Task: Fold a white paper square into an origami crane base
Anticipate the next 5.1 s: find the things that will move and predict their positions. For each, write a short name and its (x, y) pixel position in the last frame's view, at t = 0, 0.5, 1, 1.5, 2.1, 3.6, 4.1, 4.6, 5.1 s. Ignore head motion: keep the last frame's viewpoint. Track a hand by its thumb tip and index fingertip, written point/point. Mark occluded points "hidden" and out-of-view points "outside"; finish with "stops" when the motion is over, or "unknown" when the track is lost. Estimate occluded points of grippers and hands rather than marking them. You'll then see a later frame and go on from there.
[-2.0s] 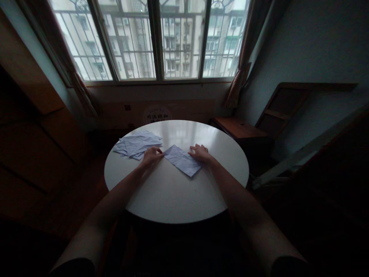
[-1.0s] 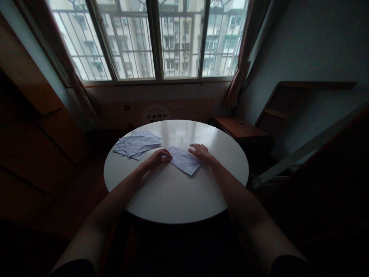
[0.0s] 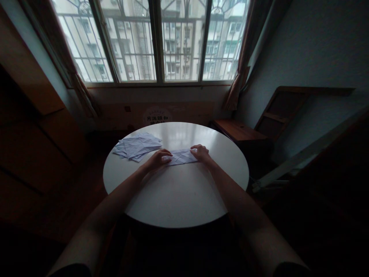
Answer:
left hand: (172, 160)/(173, 158) (172, 161)/(174, 159) (171, 162)/(172, 158) (172, 164)/(174, 159) (170, 163)/(172, 159) (168, 164)/(170, 166) (169, 164)/(170, 166) (168, 164)/(167, 165) (167, 163)/(167, 164)
right hand: (191, 150)/(191, 149) (190, 154)/(193, 149) (189, 154)/(193, 150) (189, 154)/(193, 150) (189, 155)/(193, 150) (189, 156)/(192, 150) (189, 156)/(192, 150) (189, 156)/(192, 150) (181, 155)/(180, 151)

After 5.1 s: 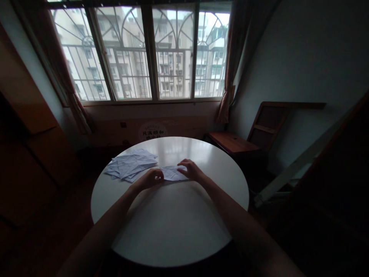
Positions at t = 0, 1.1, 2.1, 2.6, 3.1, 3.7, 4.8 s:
left hand: (163, 180)/(163, 182) (162, 178)/(162, 180) (168, 180)/(169, 182) (164, 178)/(163, 180) (161, 173)/(159, 172) (166, 181)/(165, 181) (168, 182)/(169, 181)
right hand: (178, 171)/(177, 167) (175, 181)/(174, 182) (173, 182)/(172, 183) (173, 181)/(173, 182) (173, 181)/(173, 181) (185, 165)/(185, 166) (179, 175)/(177, 173)

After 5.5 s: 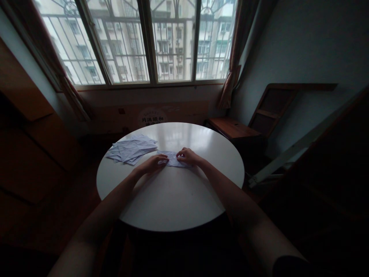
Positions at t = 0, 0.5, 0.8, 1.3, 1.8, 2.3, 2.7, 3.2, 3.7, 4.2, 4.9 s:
right hand: (178, 160)/(176, 158) (184, 154)/(186, 149) (182, 157)/(183, 152) stops

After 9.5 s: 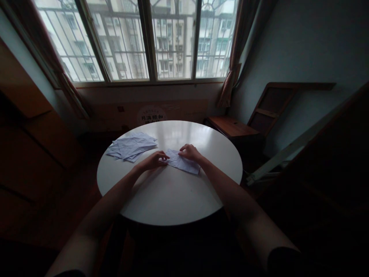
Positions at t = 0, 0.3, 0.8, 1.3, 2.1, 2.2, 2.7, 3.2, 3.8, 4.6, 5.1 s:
folded white paper sheet: (182, 162) (182, 162) (182, 160) (181, 161) (175, 158) stops

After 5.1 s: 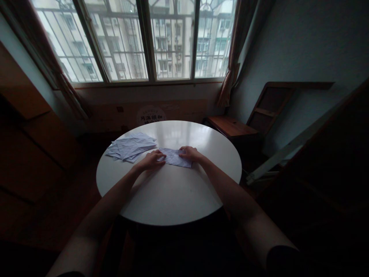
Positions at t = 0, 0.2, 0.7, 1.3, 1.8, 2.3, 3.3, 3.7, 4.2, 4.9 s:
left hand: (165, 162)/(167, 157) (165, 162)/(166, 157) (165, 162)/(166, 157) (165, 162)/(166, 157) (165, 162)/(166, 157) (165, 162)/(166, 157) (165, 162)/(166, 157) (165, 161)/(170, 156) (170, 166)/(173, 160) (170, 166)/(173, 162)
right hand: (179, 156)/(179, 151) (180, 155)/(179, 151) (179, 156)/(179, 151) (180, 156)/(179, 151) (180, 156)/(179, 151) (179, 156)/(179, 151) (188, 151)/(191, 151) stops

